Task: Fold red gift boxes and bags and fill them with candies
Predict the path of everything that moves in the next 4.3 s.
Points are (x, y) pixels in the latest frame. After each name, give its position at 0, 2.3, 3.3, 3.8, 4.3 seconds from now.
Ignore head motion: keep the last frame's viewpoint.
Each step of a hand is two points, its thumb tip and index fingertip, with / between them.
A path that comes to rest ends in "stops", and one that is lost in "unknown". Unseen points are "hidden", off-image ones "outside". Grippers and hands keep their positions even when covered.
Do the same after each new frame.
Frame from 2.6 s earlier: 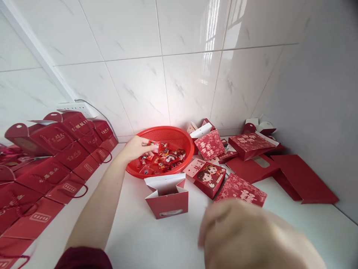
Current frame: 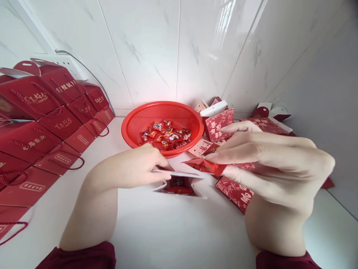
small red gift box with window: hidden (178, 166) (178, 166) (178, 166) (177, 174)
right hand: (219, 166)/(211, 162) (256, 121)/(252, 133) (235, 126)/(233, 137) (226, 129)/(216, 136) (188, 157)/(182, 161)

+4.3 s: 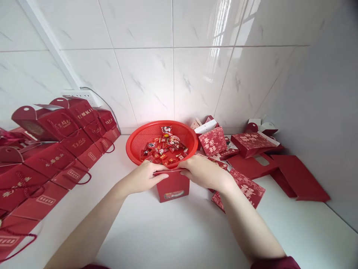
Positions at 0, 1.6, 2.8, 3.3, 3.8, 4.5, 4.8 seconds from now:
small red gift box with window: (173, 186) (168, 199) (119, 144) (118, 138) (118, 131) stops
left hand: (167, 175)/(172, 174) (158, 187)/(143, 196) (115, 139)/(110, 142) unknown

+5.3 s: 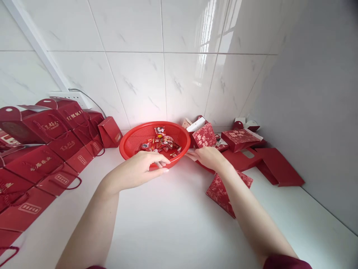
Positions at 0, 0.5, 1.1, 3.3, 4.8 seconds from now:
cartoon couple gift box: (202, 162) (197, 174) (201, 177) (208, 149) (208, 149)
larger red gift box with window: (279, 167) (279, 167) (279, 167) hidden (182, 180)
left hand: (169, 168)/(171, 167) (156, 175)/(157, 179) (157, 176)/(160, 176) (159, 165)/(158, 167) (166, 174)/(156, 182)
right hand: (194, 155)/(195, 157) (182, 195)/(179, 178) (183, 185)/(179, 190) unknown

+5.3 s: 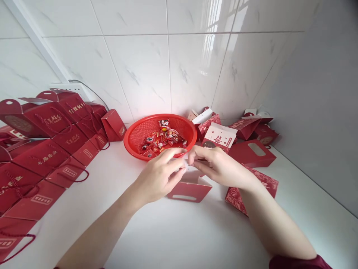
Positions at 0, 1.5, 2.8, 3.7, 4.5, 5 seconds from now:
larger red gift box with window: (189, 186) (179, 179) stops
round cartoon candy packet: (172, 134) (172, 134) (172, 134) (167, 126) (176, 142) (173, 147)
left hand: (182, 169)/(181, 176) (173, 161)/(175, 165) (164, 168)/(184, 168) (169, 166)/(181, 172) (168, 149)/(169, 156) (170, 149)/(175, 145)
right hand: (195, 161)/(193, 167) (190, 162)/(187, 165) (174, 129)/(173, 132) (170, 124)/(175, 129) (181, 140)/(183, 147) (179, 143)/(181, 151)

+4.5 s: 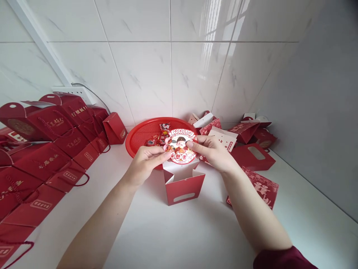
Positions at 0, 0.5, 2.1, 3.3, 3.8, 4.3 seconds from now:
round cartoon candy packet: (181, 146) (178, 151) (185, 162) hidden hidden hidden
left hand: (173, 153)/(174, 160) (175, 153)/(179, 150) (171, 157)/(172, 156) (176, 173)/(184, 179) (177, 176)/(177, 189) (176, 173)/(179, 184)
right hand: (187, 144)/(188, 152) (184, 147)/(186, 155) (196, 159)/(186, 161) unknown

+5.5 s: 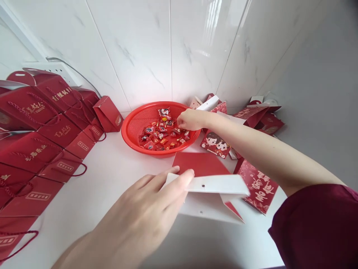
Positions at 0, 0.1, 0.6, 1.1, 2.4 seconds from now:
larger red gift box with window: (206, 187) (203, 189) (191, 177) (182, 176) (179, 164)
left hand: (167, 195)/(194, 176) (163, 199)/(193, 179) (170, 191)/(191, 166) (172, 186)/(174, 187) (175, 163)/(176, 170)
right hand: (181, 126)/(181, 128) (184, 125)/(184, 129) (181, 135)/(183, 137) (168, 145)/(154, 139) (168, 128)/(162, 123)

